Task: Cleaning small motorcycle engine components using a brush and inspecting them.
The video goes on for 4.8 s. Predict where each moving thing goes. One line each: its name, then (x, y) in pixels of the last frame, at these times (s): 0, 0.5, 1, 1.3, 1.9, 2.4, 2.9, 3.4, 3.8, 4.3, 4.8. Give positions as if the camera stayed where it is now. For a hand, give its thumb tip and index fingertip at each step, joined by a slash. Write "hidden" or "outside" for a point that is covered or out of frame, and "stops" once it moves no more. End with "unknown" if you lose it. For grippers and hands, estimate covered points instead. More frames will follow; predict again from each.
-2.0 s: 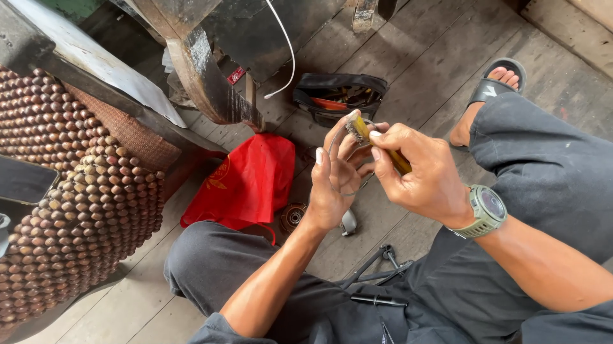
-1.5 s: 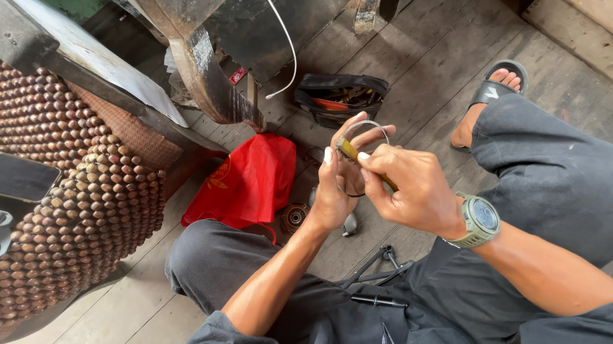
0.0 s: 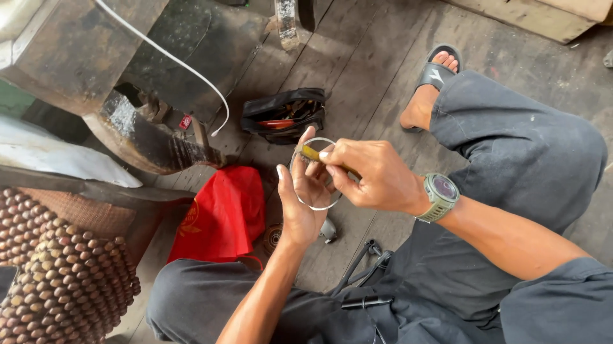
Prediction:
yellow-handled wire brush: (345, 168) (336, 185) (326, 181) (327, 182) (325, 193) (329, 185) (329, 180) (321, 191) stops
thin metal retaining ring: (317, 174) (315, 196) (304, 195) (305, 193) (303, 194) (305, 196) stops
left hand: (276, 168)/(308, 131) (283, 194)/(302, 157) (265, 196)/(297, 160) (265, 197)/(296, 158) (262, 197)/(295, 157) (261, 198)/(299, 159) (264, 200)/(302, 161) (264, 197)/(296, 158) (267, 196)/(296, 158) (275, 197)/(296, 160) (272, 196)/(297, 161)
right hand: (326, 165)/(327, 171) (319, 187)/(316, 192) (303, 185)/(303, 189) (309, 185)/(307, 190) (308, 198)/(308, 203) (310, 191)/(307, 191) (311, 184)/(310, 185) (310, 191)/(308, 194) (308, 189)/(304, 191) (311, 184)/(307, 186) (308, 183)/(304, 185)

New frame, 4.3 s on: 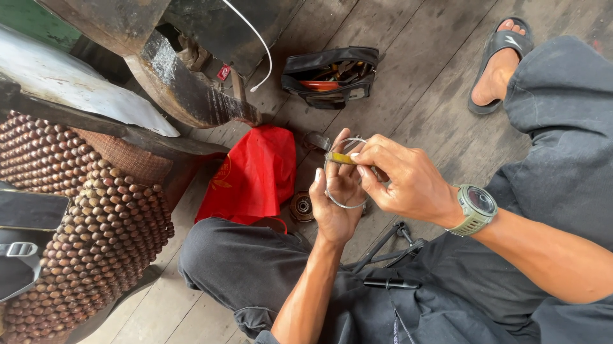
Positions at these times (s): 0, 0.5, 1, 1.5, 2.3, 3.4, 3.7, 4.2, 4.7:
yellow-handled wire brush: (372, 168) (370, 169) (377, 163) (368, 174) (376, 166) (367, 180) (367, 176) (370, 174) (376, 162)
left hand: (315, 172)/(342, 134) (312, 171)/(344, 134) (317, 170)/(343, 130) (315, 168)/(343, 130) (317, 172)/(343, 135) (305, 173)/(338, 136) (307, 176)/(335, 136) (310, 181)/(338, 136) (309, 187)/(318, 146)
right hand: (359, 164)/(355, 167) (356, 164)/(351, 165) (361, 158)/(356, 159) (356, 170)/(352, 172) (360, 160)/(356, 164) (350, 174)/(350, 180) (350, 174)/(348, 181) (350, 171)/(351, 176) (363, 158)/(364, 165)

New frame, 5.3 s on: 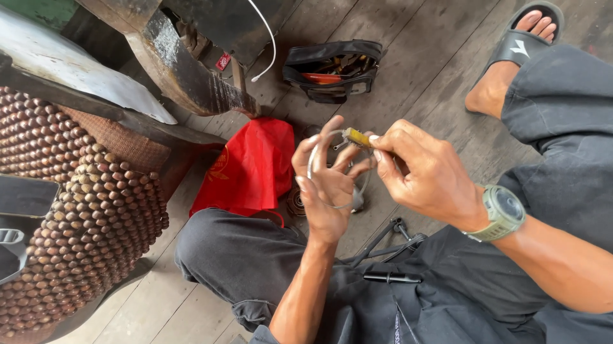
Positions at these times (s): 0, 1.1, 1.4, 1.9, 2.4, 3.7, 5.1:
yellow-handled wire brush: (390, 154) (386, 182) (383, 184) (385, 181) (387, 175) (383, 180) (402, 143)
thin metal retaining ring: (339, 169) (306, 169) (305, 171) (304, 174) (314, 186) (300, 174) (299, 176)
left hand: (296, 179)/(314, 141) (259, 173)/(287, 130) (261, 176)/(289, 132) (262, 179)/(289, 136) (300, 211)/(319, 154) (251, 177)/(280, 136) (256, 186)/(283, 137)
right hand: (381, 148)/(377, 152) (364, 186)/(361, 191) (362, 189)/(360, 195) (360, 186)/(360, 191) (367, 180)/(361, 183) (363, 188)/(363, 197) (376, 153)/(378, 161)

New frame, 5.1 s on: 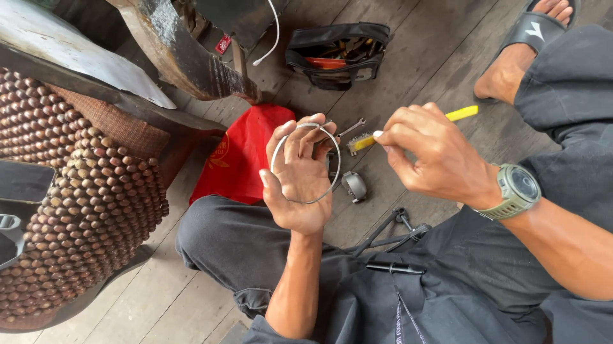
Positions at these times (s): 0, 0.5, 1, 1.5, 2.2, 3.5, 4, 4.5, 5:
yellow-handled wire brush: (414, 129) (391, 148) (394, 155) (395, 147) (364, 161) (362, 137) (345, 161) (339, 149) (334, 151)
thin metal retaining ring: (306, 163) (309, 162) (312, 155) (313, 152) (279, 195) (321, 165) (312, 169) (290, 171) (295, 163)
left hand: (260, 174)/(289, 123) (267, 173)/(295, 122) (268, 161)/(295, 116) (268, 156)/(297, 114) (217, 192)/(256, 149) (359, 191)/(293, 122) (349, 190)/(271, 130) (135, 173)/(71, 160) (86, 183)/(25, 168)
right hand: (386, 140)/(387, 149) (367, 163)/(365, 169) (371, 161)/(364, 167) (376, 152)/(373, 159) (357, 161)/(348, 138) (345, 145)/(343, 114) (333, 171)/(326, 152) (323, 153)/(325, 137) (320, 157)/(325, 150)

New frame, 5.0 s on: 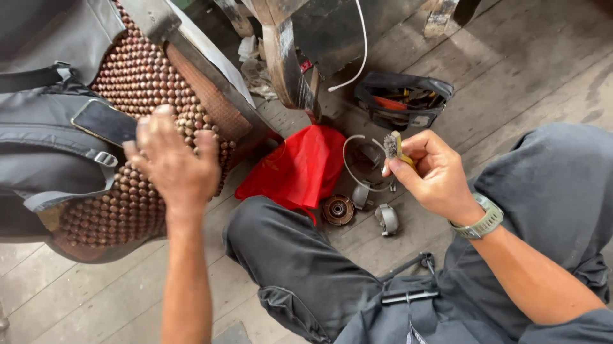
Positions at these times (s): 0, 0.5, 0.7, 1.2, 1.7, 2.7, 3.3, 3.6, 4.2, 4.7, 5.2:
yellow-handled wire brush: (407, 160) (417, 168) (412, 168) (428, 175) (443, 173) (437, 163) (464, 134) (462, 137) (434, 143) (427, 139) (418, 160)
thin metal retaining ring: (370, 161) (385, 164) (373, 165) (381, 166) (391, 169) (386, 171) (353, 187) (343, 203) (340, 206) (342, 206) (382, 168)
round clutch plate with central gear: (337, 210) (337, 210) (337, 210) (337, 210) (337, 210) (337, 210) (337, 210) (344, 207) (341, 208) (344, 206) (381, 171)
left hand: (205, 130)/(166, 108) (409, 195)/(357, 126) (405, 190)/(356, 124) (401, 202)/(373, 126) (402, 203)/(392, 135) (403, 203)/(386, 135) (373, 181)/(342, 170) (358, 213)/(334, 189) (355, 218)/(331, 195) (357, 217)/(330, 197) (401, 193)/(368, 140)
right hand: (393, 162)/(399, 157) (399, 170)/(414, 161) (394, 172)/(403, 157) (412, 176)/(411, 168) (417, 174)/(418, 181) (424, 155)/(420, 154) (451, 131)/(452, 124) (450, 134)/(449, 126) (425, 143)/(426, 136) (418, 133)/(417, 134) (403, 152)/(399, 164)

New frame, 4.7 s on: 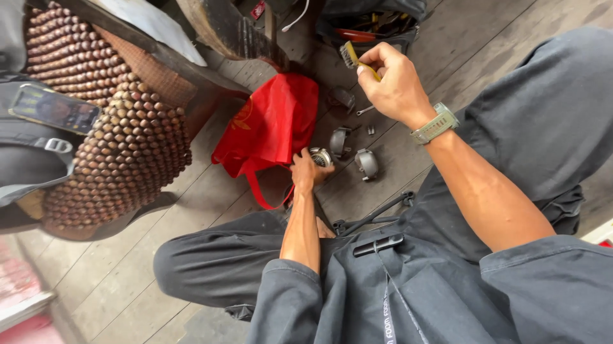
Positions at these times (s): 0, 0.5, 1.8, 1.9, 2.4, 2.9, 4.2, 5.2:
yellow-handled wire brush: (374, 75) (361, 101) (364, 93) (365, 94) (364, 91) (380, 75) (381, 74) (380, 82)
thin metal retaining ring: (318, 159) (322, 116) (329, 122) (329, 118) (327, 111) (325, 113) (333, 114) (332, 114)
round clutch plate with central gear: (319, 159) (331, 115) (303, 112) (298, 110) (285, 105) (278, 110) (293, 117) (299, 116)
left hand: (334, 167)/(305, 151) (345, 140)/(304, 86) (280, 110)/(318, 89) (281, 110)/(318, 90) (283, 111)/(309, 90) (276, 113)/(303, 89) (308, 109)/(310, 95) (308, 109)/(312, 96)
right hand: (362, 69)/(363, 70) (342, 94)/(344, 108) (342, 109)/(359, 98) (342, 100)/(361, 96) (348, 94)/(359, 102) (354, 90)/(375, 81) (355, 80)/(374, 82) (355, 78)/(372, 90)

